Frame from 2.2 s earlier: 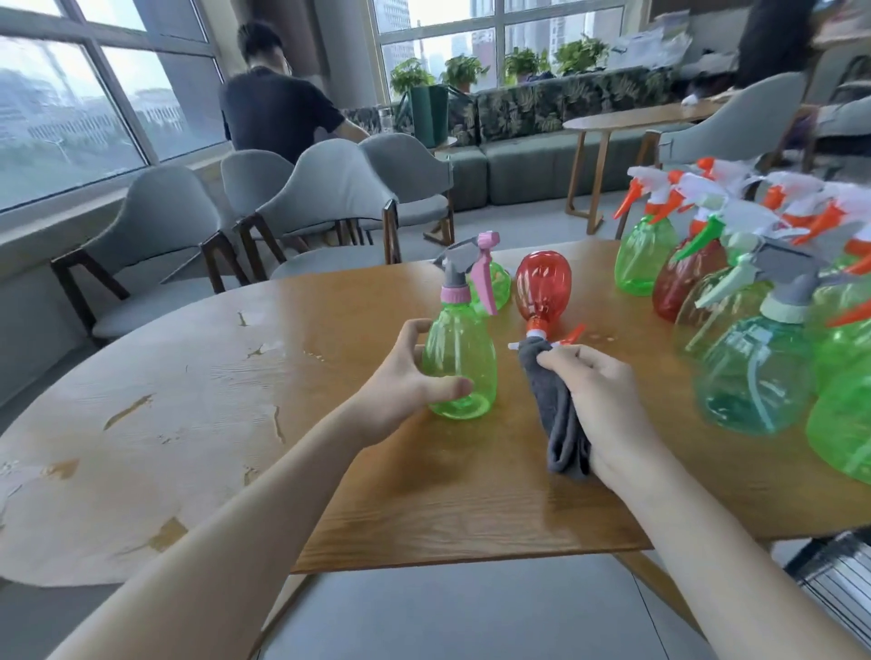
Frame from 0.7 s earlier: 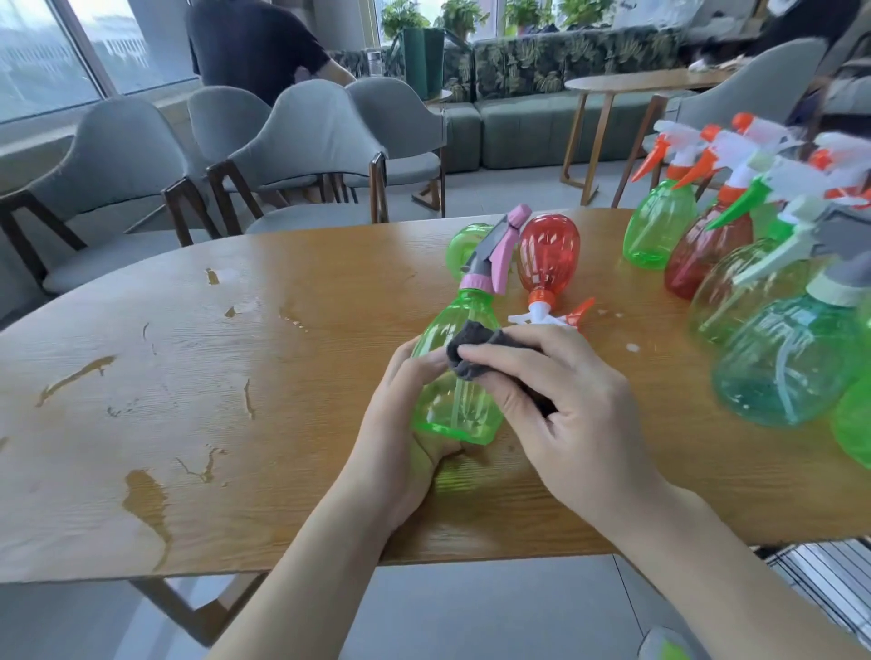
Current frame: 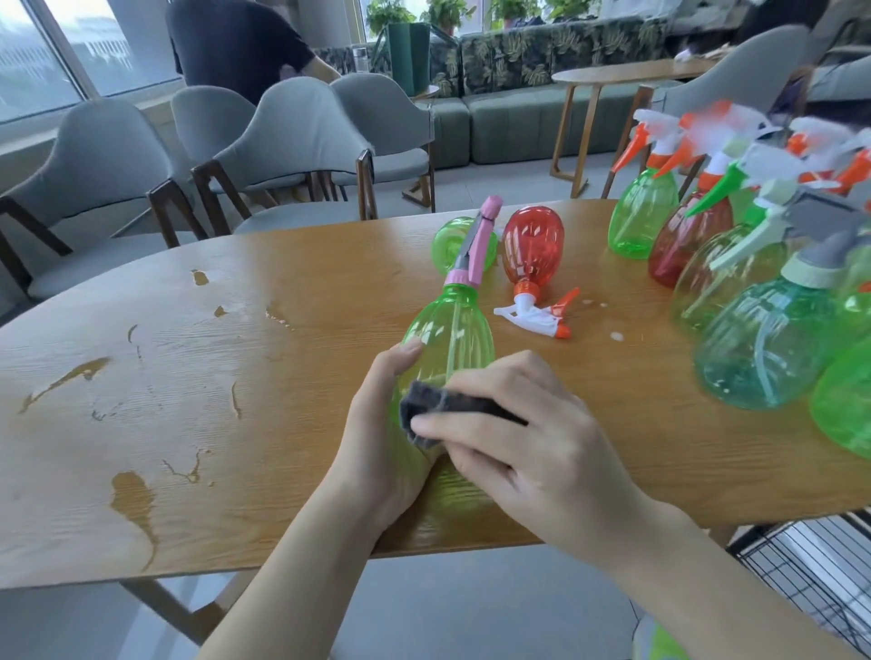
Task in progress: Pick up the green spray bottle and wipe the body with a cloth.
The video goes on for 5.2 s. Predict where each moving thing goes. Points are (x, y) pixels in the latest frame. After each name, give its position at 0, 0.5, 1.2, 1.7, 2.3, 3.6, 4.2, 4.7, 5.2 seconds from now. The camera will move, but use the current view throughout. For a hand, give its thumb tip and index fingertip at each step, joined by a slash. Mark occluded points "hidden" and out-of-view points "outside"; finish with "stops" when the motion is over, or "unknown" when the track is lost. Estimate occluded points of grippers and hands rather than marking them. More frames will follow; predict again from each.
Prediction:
green spray bottle with pink trigger: (449, 348) (466, 359) (466, 367) (454, 354) (475, 372) (480, 370) (464, 351) (481, 375) (461, 354)
dark grey cloth: (449, 410) (532, 373) (528, 361) (499, 388) (540, 364) (541, 362) (500, 384) (543, 363) (465, 423)
left hand: (423, 351)/(473, 368) (444, 354)/(488, 342) (454, 348)/(502, 349) (435, 341)/(491, 349) (463, 350)/(487, 352) (474, 359)/(490, 343) (443, 343)/(490, 348) (468, 357)/(490, 345) (440, 333)/(463, 355)
right hand: (452, 403)/(431, 396) (517, 339)/(508, 314) (498, 356)/(488, 335) (476, 374)/(466, 346) (516, 341)/(507, 318) (518, 339)/(506, 316) (481, 370)/(475, 344) (520, 338)/(511, 313) (460, 420)/(439, 405)

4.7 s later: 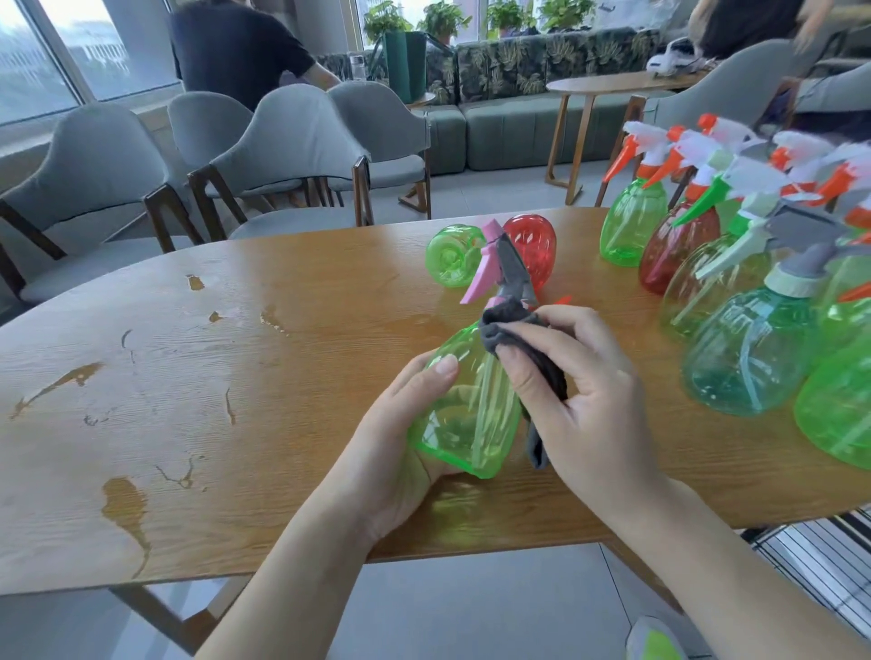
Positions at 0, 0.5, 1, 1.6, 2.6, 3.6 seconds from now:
green spray bottle with pink trigger: (472, 381) (453, 360) (465, 364) (454, 350) (462, 355) (486, 378)
dark grey cloth: (532, 370) (456, 429) (525, 358) (455, 424) (471, 423) (547, 375)
left hand: (459, 364)/(481, 351) (432, 340)/(456, 361) (453, 359)/(462, 354) (428, 329)/(448, 350) (440, 336)/(460, 360) (472, 358)/(484, 357)
right hand: (510, 345)/(502, 320) (451, 426)/(430, 412) (507, 346)/(493, 317) (445, 416)/(427, 403) (455, 415)/(442, 397) (524, 356)/(511, 335)

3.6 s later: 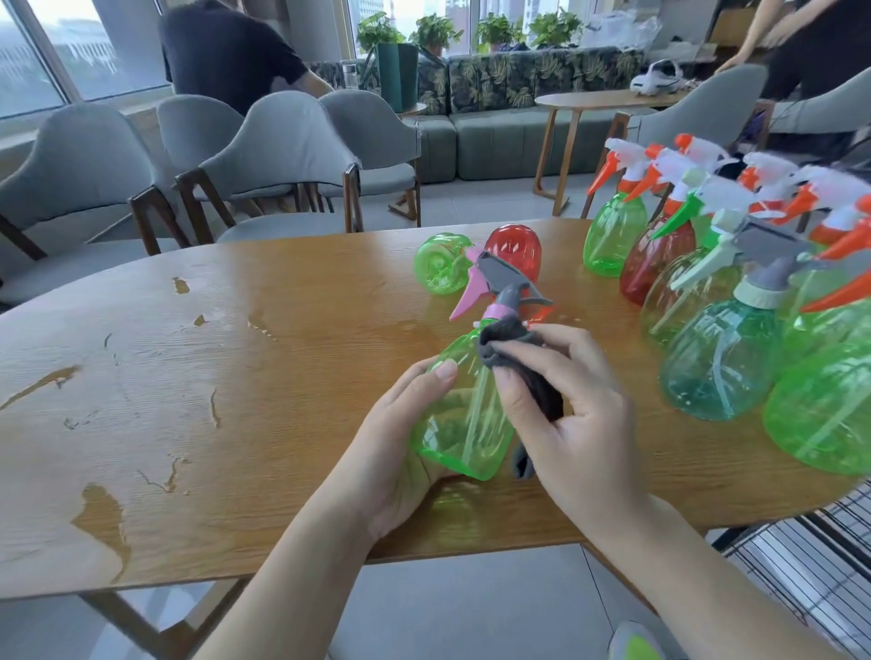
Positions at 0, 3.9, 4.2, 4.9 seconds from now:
left hand: (456, 363)/(469, 362) (452, 362)/(458, 345) (460, 368)/(471, 348) (439, 363)/(480, 356)

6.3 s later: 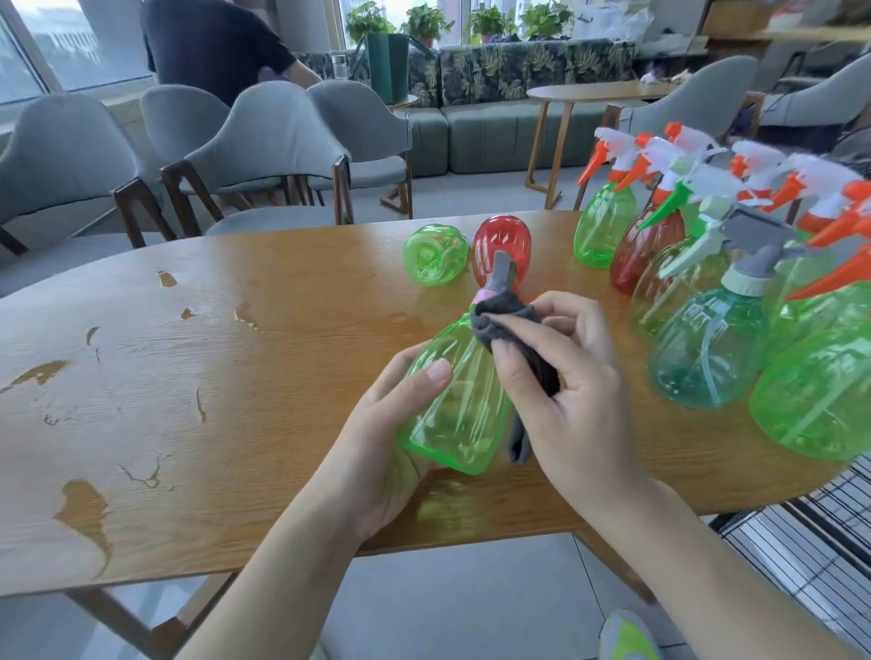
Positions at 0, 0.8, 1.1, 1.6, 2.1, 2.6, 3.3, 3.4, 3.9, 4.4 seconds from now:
green spray bottle with pink trigger: (464, 380) (460, 384) (458, 372) (450, 358) (461, 378) (452, 362) (457, 372) (462, 375) (452, 356) (449, 368)
dark grey cloth: (524, 365) (525, 363) (519, 370) (461, 408) (518, 372) (456, 442) (520, 376) (526, 372) (470, 405) (513, 371)
left hand: (454, 367)/(467, 346) (438, 367)/(475, 353) (449, 364)/(465, 348) (424, 345)/(470, 367) (446, 360)/(465, 351) (425, 339)/(486, 372) (451, 363)/(464, 347) (452, 363)/(470, 351) (429, 340)/(466, 358) (436, 349)/(461, 340)
right hand: (503, 342)/(488, 312) (511, 336)/(496, 305) (502, 348)/(483, 320) (453, 397)/(431, 378) (500, 345)/(483, 320) (440, 428)/(421, 414) (501, 352)/(487, 324) (508, 347)/(493, 321) (466, 393)/(441, 380) (497, 352)/(479, 321)

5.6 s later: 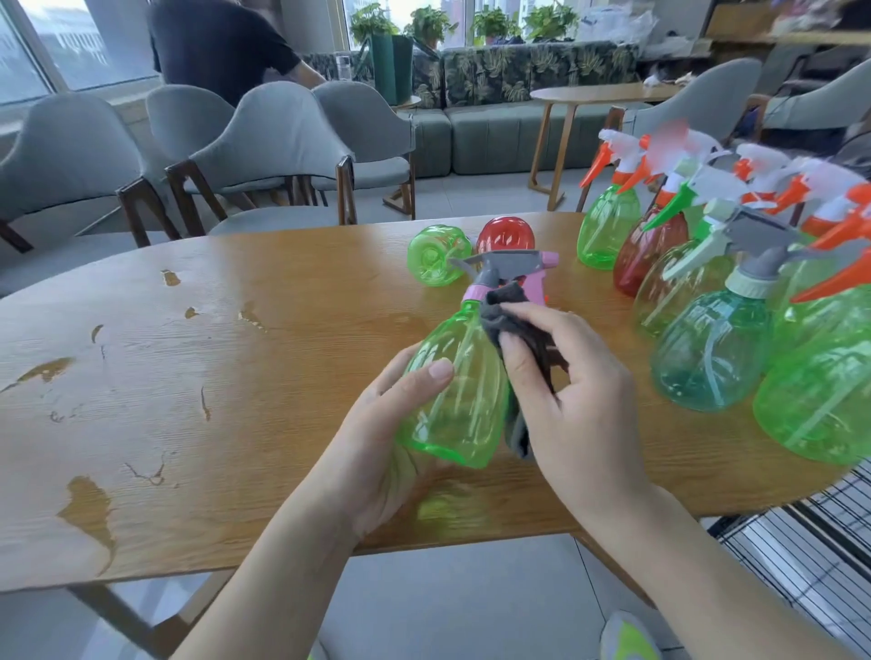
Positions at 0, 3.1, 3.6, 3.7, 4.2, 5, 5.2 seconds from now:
green spray bottle with pink trigger: (460, 370) (405, 347) (467, 363) (484, 364) (479, 363) (473, 364) (468, 362)
dark grey cloth: (524, 358) (497, 402) (546, 307) (556, 300) (557, 305) (554, 315) (539, 317)
left hand: (454, 367)/(472, 347) (414, 319)/(414, 325) (493, 399)/(472, 317) (540, 424)/(489, 315) (517, 426)/(486, 322) (512, 423)/(479, 325) (508, 421)/(472, 325)
right hand: (509, 338)/(500, 312) (487, 352)/(478, 349) (551, 271)/(548, 251) (558, 267)/(560, 250) (562, 274)/(565, 257) (545, 287)/(551, 277) (536, 288)/(542, 275)

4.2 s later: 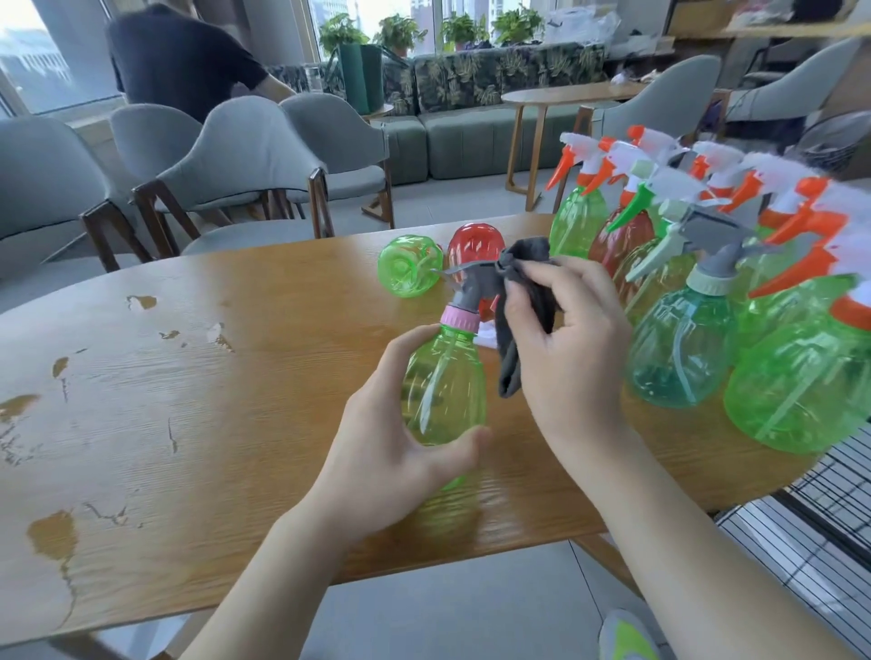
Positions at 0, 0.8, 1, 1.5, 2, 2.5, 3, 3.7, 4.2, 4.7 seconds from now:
green spray bottle with pink trigger: (445, 378) (440, 379) (434, 378) (433, 378) (403, 374) (429, 382) (440, 379) (434, 381) (430, 374) (435, 365)
dark grey cloth: (521, 313) (518, 324) (503, 328) (495, 332) (482, 362) (497, 331) (498, 357) (532, 305) (506, 339) (481, 399)
left hand: (486, 440)/(450, 336) (482, 436)/(443, 340) (479, 435)/(437, 340) (485, 434)/(430, 337) (456, 417)/(398, 331) (473, 437)/(430, 340) (479, 437)/(440, 339) (452, 454)/(441, 331) (448, 436)/(433, 322) (421, 446)/(425, 328)
right hand: (524, 282)/(527, 264) (506, 297)/(512, 286) (498, 298)/(503, 285) (488, 318)/(490, 300) (482, 358)/(473, 340) (513, 277)/(485, 285) (503, 299)/(477, 307) (537, 275)/(519, 262) (515, 278)/(483, 269) (458, 334)/(469, 341)

